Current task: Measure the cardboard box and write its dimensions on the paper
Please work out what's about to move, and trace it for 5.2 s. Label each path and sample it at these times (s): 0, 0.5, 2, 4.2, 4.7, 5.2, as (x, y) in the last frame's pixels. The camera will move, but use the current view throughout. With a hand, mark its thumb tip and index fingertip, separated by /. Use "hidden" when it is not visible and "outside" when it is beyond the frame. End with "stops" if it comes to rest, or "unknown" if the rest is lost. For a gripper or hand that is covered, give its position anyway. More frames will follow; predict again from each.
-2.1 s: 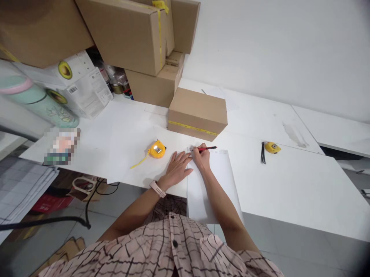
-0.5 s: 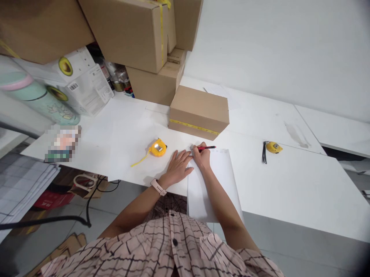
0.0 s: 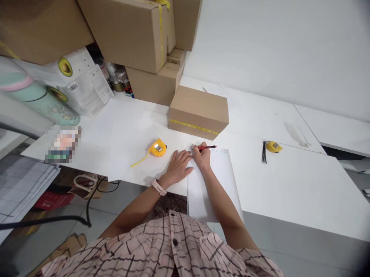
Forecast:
red and black pen: (204, 148) (206, 148) (209, 147) (216, 173) stops
yellow tape measure with yellow strap: (158, 148) (158, 148) (158, 148) (168, 97) stops
right hand: (195, 147)/(198, 150) (196, 147)/(199, 150) (197, 145)/(200, 149) (234, 110)/(235, 114) (232, 111)/(234, 115) (230, 111)/(233, 118)

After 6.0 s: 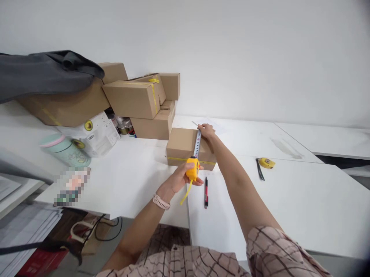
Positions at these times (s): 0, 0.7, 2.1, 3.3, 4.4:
yellow tape measure with yellow strap: (193, 168) (184, 165) (205, 180) (181, 195) (161, 177)
small cardboard box with yellow tape: (190, 148) (190, 148) (195, 139) (193, 146) (191, 144)
left hand: (196, 165)/(201, 167) (187, 163)/(188, 160) (210, 181)/(206, 172) (188, 205)/(183, 182) (164, 184)/(159, 166)
right hand: (199, 125)/(199, 130) (216, 119)/(210, 124) (211, 120)/(209, 129) (202, 137)/(204, 140) (205, 187)/(206, 183)

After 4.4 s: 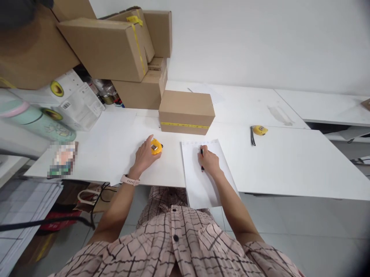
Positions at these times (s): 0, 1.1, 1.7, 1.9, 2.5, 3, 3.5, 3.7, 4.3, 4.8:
red and black pen: (202, 158) (199, 140) stops
left hand: (160, 153)/(153, 136) (190, 163)/(191, 153) stops
right hand: (201, 154)/(201, 150) (190, 138)/(192, 139) (190, 141)/(193, 143) stops

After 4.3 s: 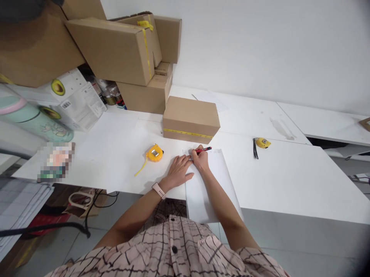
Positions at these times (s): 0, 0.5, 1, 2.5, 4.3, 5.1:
red and black pen: (201, 150) (202, 151) (203, 150) (206, 156) (201, 165) (201, 165)
yellow tape measure with yellow strap: (155, 153) (155, 153) (155, 153) (155, 153) (156, 100) (152, 102)
left hand: (192, 173)/(193, 163) (192, 173)/(193, 163) (192, 173)/(194, 163) (191, 173)/(193, 164) (158, 92)/(156, 93) (153, 95)/(152, 96)
right hand: (193, 151)/(196, 153) (194, 150)/(196, 153) (195, 150)/(198, 153) (203, 154)/(201, 153) (221, 105)/(223, 110) (212, 108)/(217, 114)

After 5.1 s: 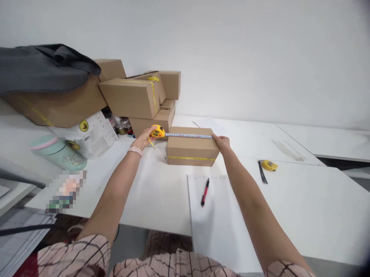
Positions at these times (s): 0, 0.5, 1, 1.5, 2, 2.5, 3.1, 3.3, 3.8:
yellow tape measure with yellow strap: (158, 132) (158, 133) (159, 140) (199, 168) (202, 163) (196, 164) (168, 150) (172, 148) (202, 185)
left hand: (159, 127)/(158, 127) (159, 129)/(157, 129) (162, 138)/(162, 135) (205, 160)/(205, 165) (205, 153)/(205, 158) (200, 157)/(198, 160) (170, 144)/(170, 144) (177, 144)/(173, 141) (209, 184)/(204, 176)
right hand: (211, 135)/(216, 139) (212, 135)/(216, 140) (217, 131)/(219, 135) (198, 125)/(196, 126) (198, 129)/(195, 127) (207, 123)/(204, 119) (214, 131)/(215, 131) (213, 125)/(214, 134) (208, 116)/(208, 129)

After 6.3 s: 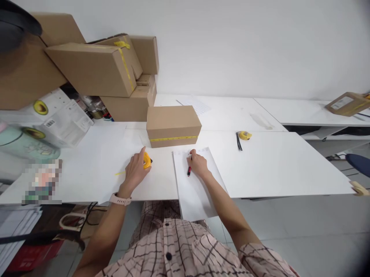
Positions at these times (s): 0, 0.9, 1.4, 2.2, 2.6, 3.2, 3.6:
red and black pen: (190, 165) (194, 148) stops
left hand: (149, 165)/(144, 147) (191, 174)/(189, 161) stops
right hand: (190, 158)/(191, 155) (184, 145)/(185, 147) (185, 147)/(188, 149) stops

